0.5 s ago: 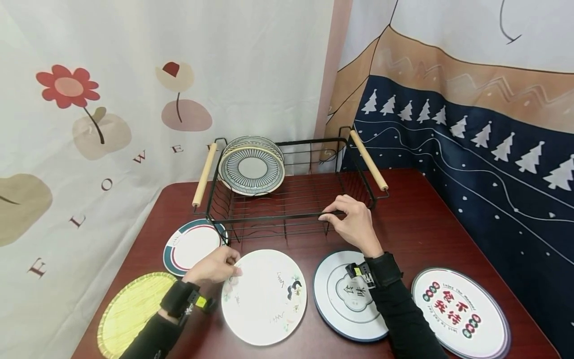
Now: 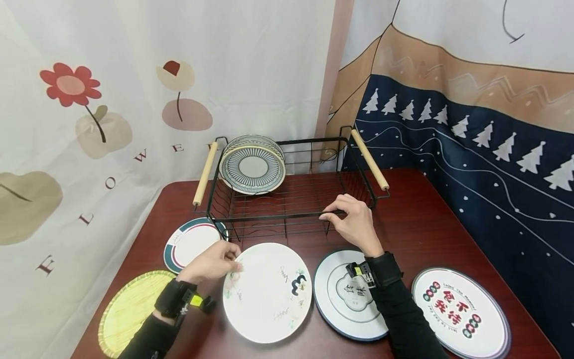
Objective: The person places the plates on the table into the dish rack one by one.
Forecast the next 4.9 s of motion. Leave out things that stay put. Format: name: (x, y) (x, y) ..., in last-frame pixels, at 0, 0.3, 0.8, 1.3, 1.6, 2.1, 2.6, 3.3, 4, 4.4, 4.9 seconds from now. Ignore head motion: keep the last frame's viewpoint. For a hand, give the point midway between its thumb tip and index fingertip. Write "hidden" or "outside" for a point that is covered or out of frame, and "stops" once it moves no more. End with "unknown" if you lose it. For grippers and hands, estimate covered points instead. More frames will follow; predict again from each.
white plate with cartoon and floral print: (267, 292) (268, 286) (268, 268) (266, 242) (265, 225) (261, 192) (253, 167) (244, 146) (247, 148) (249, 152) (250, 160)
left hand: (240, 270) (239, 263) (234, 248) (231, 228) (228, 214) (221, 186) (214, 163) (207, 138) (219, 130) (228, 132) (234, 140)

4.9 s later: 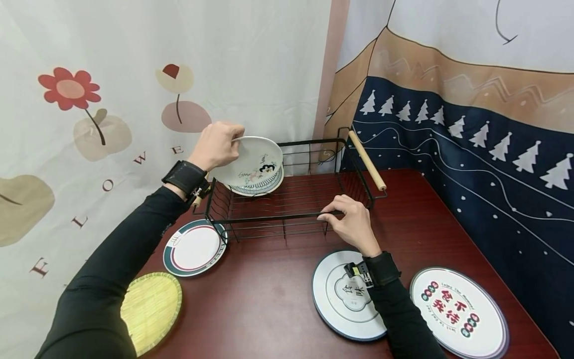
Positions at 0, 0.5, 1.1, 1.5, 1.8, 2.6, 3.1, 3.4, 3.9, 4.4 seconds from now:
white plate with cartoon and floral print: (248, 162) (251, 169) (256, 175) (260, 181) stops
left hand: (232, 142) (242, 148) (251, 155) (255, 161) (256, 162) (259, 161) (261, 156) stops

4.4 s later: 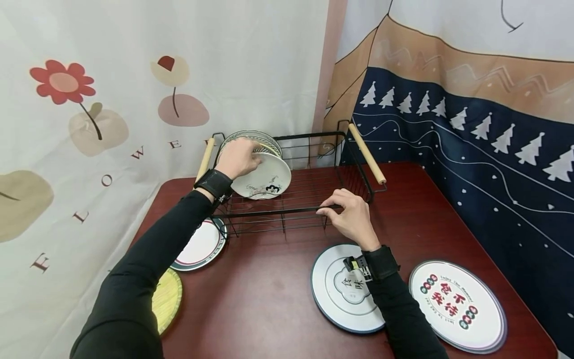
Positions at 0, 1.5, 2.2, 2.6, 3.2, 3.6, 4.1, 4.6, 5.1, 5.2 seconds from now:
left hand: (262, 153) (259, 173) (263, 210) (260, 215) stops
right hand: (321, 211) (320, 211) (320, 211) (320, 211) (320, 211) (320, 211) (321, 211) (336, 208) (353, 224) (353, 226)

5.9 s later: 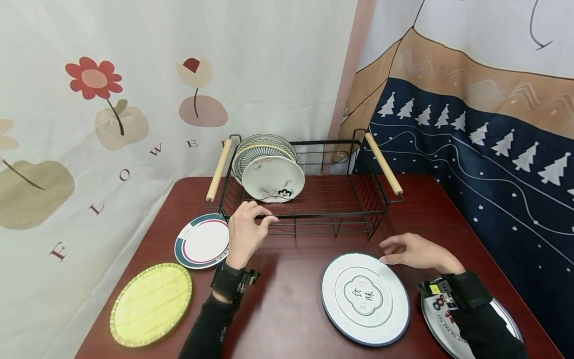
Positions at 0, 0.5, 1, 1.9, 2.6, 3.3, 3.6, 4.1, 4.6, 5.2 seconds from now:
blue-rimmed white plate with black characters: (364, 297) (364, 297) (364, 297) (352, 285) (332, 242) (315, 180) (305, 163) (290, 157) (281, 158) (275, 165)
right hand: (385, 257) (385, 269) (383, 273) (378, 261) (372, 226) (358, 177) (348, 159) (330, 146) (312, 141) (295, 146)

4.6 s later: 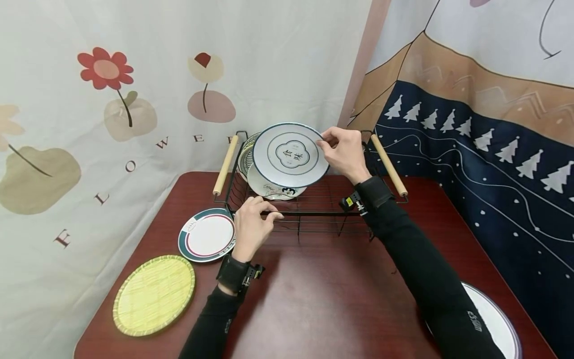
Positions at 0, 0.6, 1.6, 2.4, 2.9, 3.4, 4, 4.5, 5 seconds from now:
blue-rimmed white plate with black characters: (291, 155) (284, 162) (281, 176) stops
right hand: (321, 139) (303, 145) (290, 156) (286, 161) (285, 160) (286, 159) (288, 159) (290, 160) (298, 151)

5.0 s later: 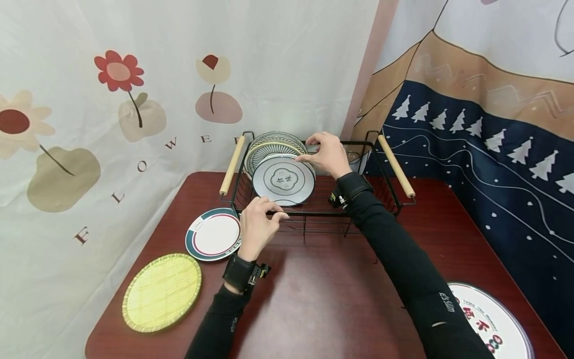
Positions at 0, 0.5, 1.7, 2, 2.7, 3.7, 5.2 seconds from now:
left hand: (286, 214) (286, 214) (285, 214) (286, 214) (286, 214) (289, 213) (218, 176)
right hand: (304, 151) (315, 152) (335, 181) (338, 192) (345, 215) stops

